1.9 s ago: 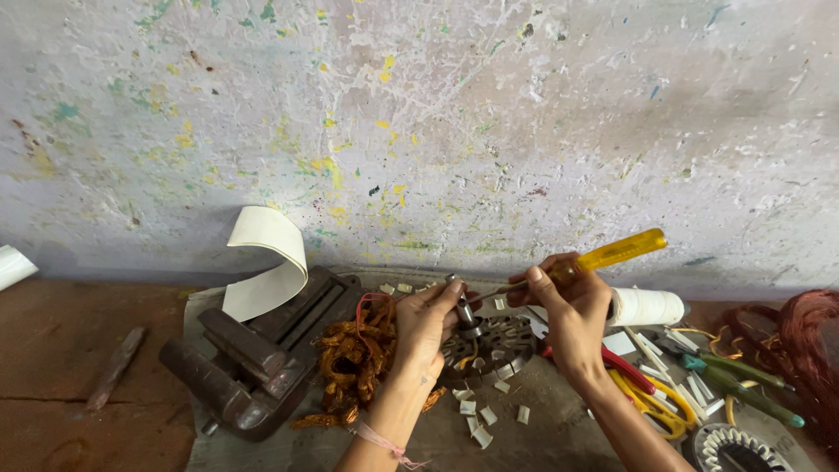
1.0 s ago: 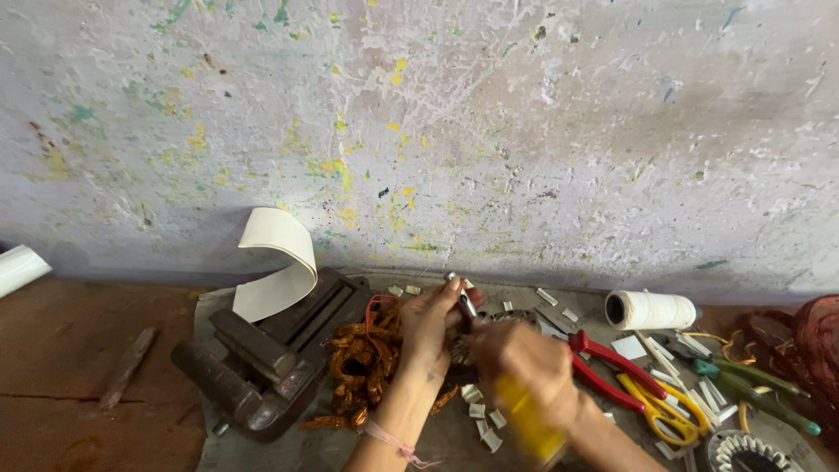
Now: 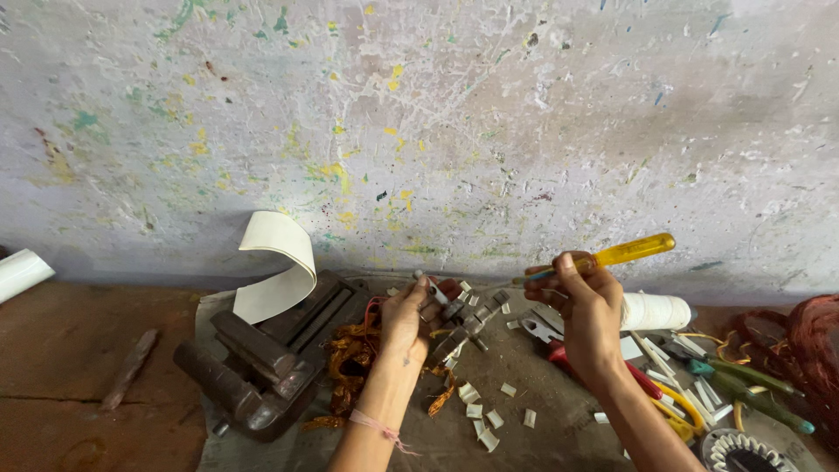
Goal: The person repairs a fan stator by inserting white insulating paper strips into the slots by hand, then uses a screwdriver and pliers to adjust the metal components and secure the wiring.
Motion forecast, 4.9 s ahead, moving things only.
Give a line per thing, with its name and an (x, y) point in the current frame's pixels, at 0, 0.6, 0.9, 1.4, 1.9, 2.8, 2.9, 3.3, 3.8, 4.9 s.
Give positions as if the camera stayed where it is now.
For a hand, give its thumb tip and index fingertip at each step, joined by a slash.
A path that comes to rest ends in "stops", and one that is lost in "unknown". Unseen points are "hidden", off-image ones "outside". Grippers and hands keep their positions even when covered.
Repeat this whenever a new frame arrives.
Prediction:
round metal fan stator with shaft: (465, 326) (488, 344) (483, 344) (481, 347) (483, 346) (499, 348) (497, 349) (489, 351) (491, 349) (486, 353)
yellow-handled screwdriver: (583, 264) (524, 326) (542, 353) stops
short yellow wire piece: hidden hidden hidden (520, 350) (531, 326) (530, 275) (526, 277) (554, 342) hidden hidden
left hand: (425, 276)/(430, 282) (487, 305)/(483, 289) (483, 300)/(476, 282) (480, 300)/(480, 284) (482, 300)/(482, 284) (495, 323)/(494, 296) (493, 314)/(492, 286) (485, 323)/(481, 313) (490, 320)/(485, 312) (489, 318)/(492, 312)
right hand: (567, 257)/(554, 265) (519, 330)/(546, 335) (497, 373)/(497, 332) (530, 348)/(523, 338) (546, 316)/(542, 309) (555, 281)/(540, 277) (552, 281)/(535, 278) (552, 322)/(558, 320) (533, 322)/(529, 314) (506, 352)/(515, 343)

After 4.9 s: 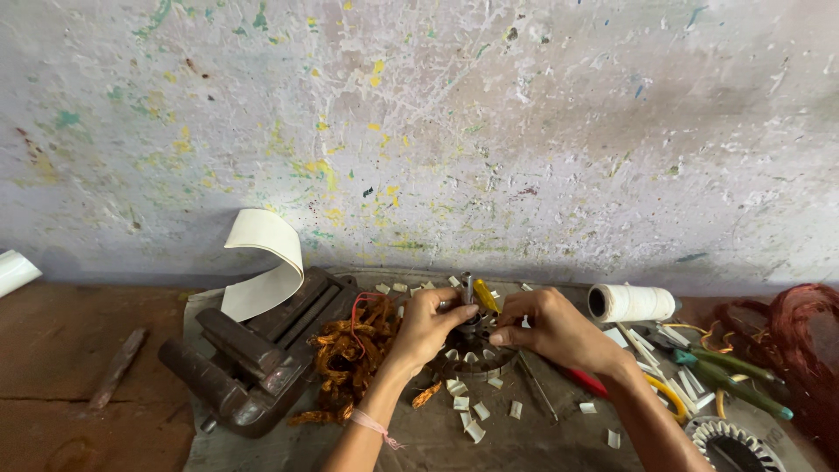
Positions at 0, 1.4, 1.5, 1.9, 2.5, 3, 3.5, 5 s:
short dark wire piece: hidden (433, 261) (424, 253) (381, 270) hidden hidden hidden hidden
left hand: (476, 309)/(480, 304) (449, 280)/(451, 279) (438, 273)/(444, 273) (381, 276)/(375, 278) (498, 329)/(467, 319) (486, 363)/(500, 307) (472, 360)/(470, 303) (501, 369)/(471, 291)
right hand: (492, 342)/(502, 333) (489, 313)/(488, 321) (490, 311)/(485, 322) (534, 288)/(529, 281) (508, 312)/(511, 307) (509, 300)/(508, 285) (499, 310)/(500, 305) (511, 316)/(506, 303)

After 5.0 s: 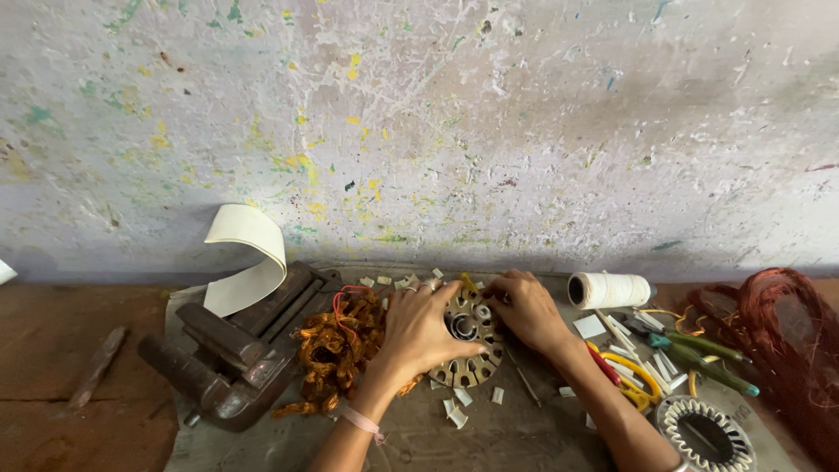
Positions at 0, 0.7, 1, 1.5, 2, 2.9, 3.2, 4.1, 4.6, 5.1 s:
round metal fan stator with shaft: (463, 338) (452, 326) (451, 323) (463, 330) (444, 309) (443, 307) (442, 310) (442, 307) (439, 305) (445, 310)
yellow-handled screwdriver: (506, 349) (506, 349) (506, 311) (538, 252) (517, 248) (520, 256) (523, 255) (509, 256) (477, 293) (514, 261)
left hand: (481, 354)/(452, 279) (465, 331)/(436, 296) (468, 352)/(437, 281) (463, 379)/(450, 288) (449, 363)/(444, 277) (457, 309)/(446, 279) (456, 309)/(447, 282) (458, 302)/(440, 284) (455, 299)/(440, 284) (463, 308)/(446, 289)
right hand: (491, 303)/(486, 291) (496, 319)/(490, 301) (495, 295)/(495, 296) (543, 235)/(535, 232) (519, 253)/(523, 243) (492, 275)/(491, 286) (497, 273)/(495, 282) (484, 272)/(492, 279) (464, 297)/(474, 301) (494, 266)/(495, 272)

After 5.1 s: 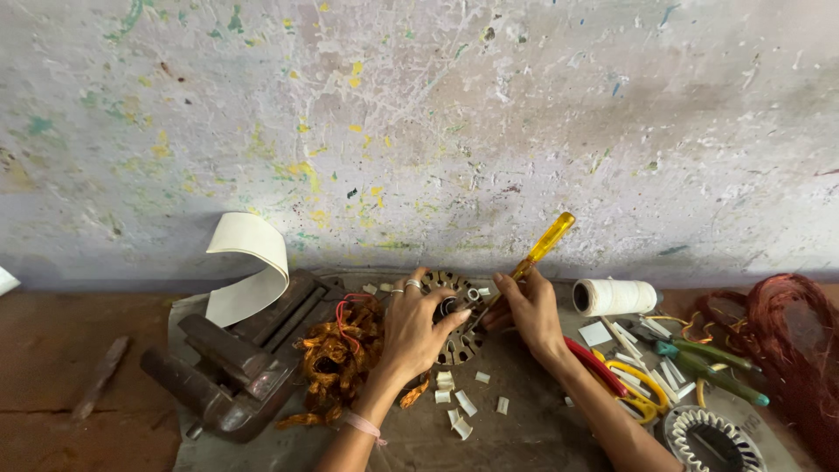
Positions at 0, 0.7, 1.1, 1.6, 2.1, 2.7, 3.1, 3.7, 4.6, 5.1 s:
round metal fan stator with shaft: (450, 317) (444, 313) (445, 313) (445, 316) (438, 320) (444, 324) (444, 322) (453, 305) (448, 307) (438, 301)
yellow-handled screwdriver: (520, 270) (500, 300) (539, 263) (513, 367) (479, 426) stops
red-handled pliers: (577, 354) (577, 354) (577, 354) (577, 354) (561, 351) (575, 337) (570, 315) (534, 306) (568, 281) (551, 300)
left hand: (468, 316)/(451, 296) (461, 315)/(451, 291) (463, 312)/(444, 290) (460, 314)/(414, 270) (438, 320)/(387, 286) (445, 289)/(419, 270) (437, 285)/(416, 268) (425, 275)/(424, 270) (445, 281)/(445, 285) (425, 272)/(430, 262)
right hand: (500, 274)/(501, 279) (488, 304)/(490, 302) (529, 260)/(527, 278) (529, 390)/(520, 377) (546, 380)/(548, 322) (543, 338)/(542, 319) (521, 292)/(521, 291) (495, 303)/(499, 283) (579, 265)/(567, 267) (521, 292)/(505, 272)

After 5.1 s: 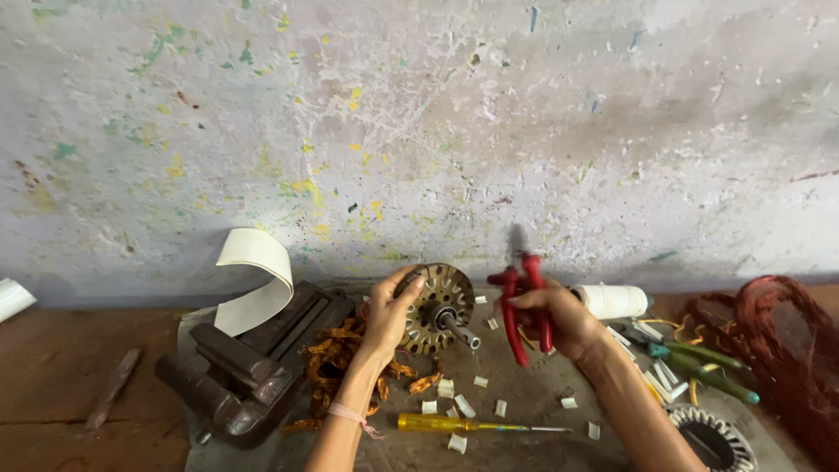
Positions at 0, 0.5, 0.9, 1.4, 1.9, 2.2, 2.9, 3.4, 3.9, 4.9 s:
round metal fan stator with shaft: (435, 309) (435, 311) (438, 309) (439, 312) (438, 317) (439, 318) (439, 316) (449, 316) (451, 319) (439, 315)
red-handled pliers: (523, 288) (505, 310) (493, 310) (498, 312) (499, 320) (493, 323) (494, 325) (508, 325) (513, 336) (537, 319)
left hand: (423, 282)/(428, 273) (426, 285)/(430, 273) (435, 287)/(434, 270) (431, 293)/(428, 268) (437, 293)/(446, 283) (436, 292)/(447, 286) (442, 292)/(439, 275) (446, 295)/(451, 286) (448, 298)/(454, 290) (434, 290)/(435, 282)
right hand: (512, 299)/(497, 282) (505, 327)/(514, 298) (493, 328)/(503, 308) (504, 326)/(507, 307) (511, 337)/(524, 320) (518, 341)/(526, 324) (516, 339)/(519, 334) (519, 324)/(520, 310) (537, 353)/(509, 334) (564, 328)/(553, 294)

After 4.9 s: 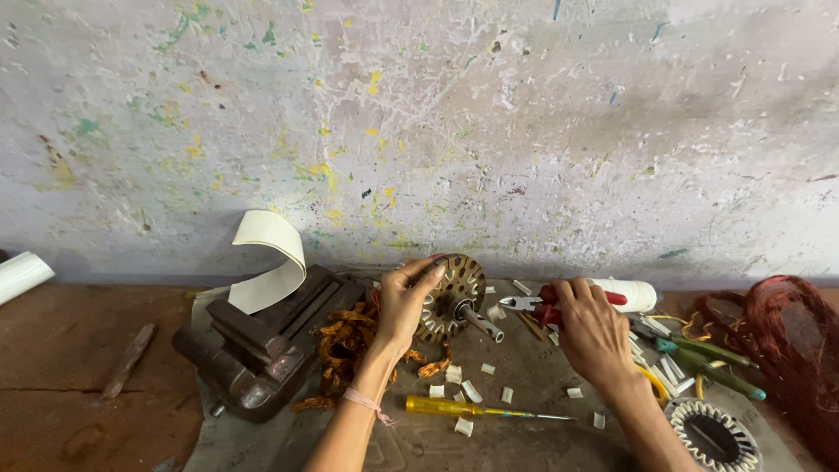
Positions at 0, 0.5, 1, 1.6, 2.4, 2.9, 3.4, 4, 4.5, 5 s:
round metal fan stator with shaft: (448, 299) (457, 297) (459, 301) (460, 301) (468, 305) (467, 307) (469, 305) stops
red-handled pliers: (548, 304) (523, 296) (517, 300) (514, 308) (516, 312) (522, 307) (521, 319) (534, 307) (527, 318) (518, 316)
left hand: (444, 274)/(444, 267) (454, 278)/(457, 269) (466, 285)/(464, 283) (466, 285)/(465, 281) (465, 282)/(462, 271) (468, 281)/(466, 272) (470, 285)/(470, 275) stops
right hand: (573, 314)/(563, 281) (525, 308)/(533, 279) (529, 322)/(539, 289) (522, 321)/(526, 302) (517, 324)/(525, 305) (518, 308)/(530, 300) (542, 338)/(512, 328) (535, 304)/(546, 294) (532, 329)/(523, 328) (531, 332)/(535, 315)

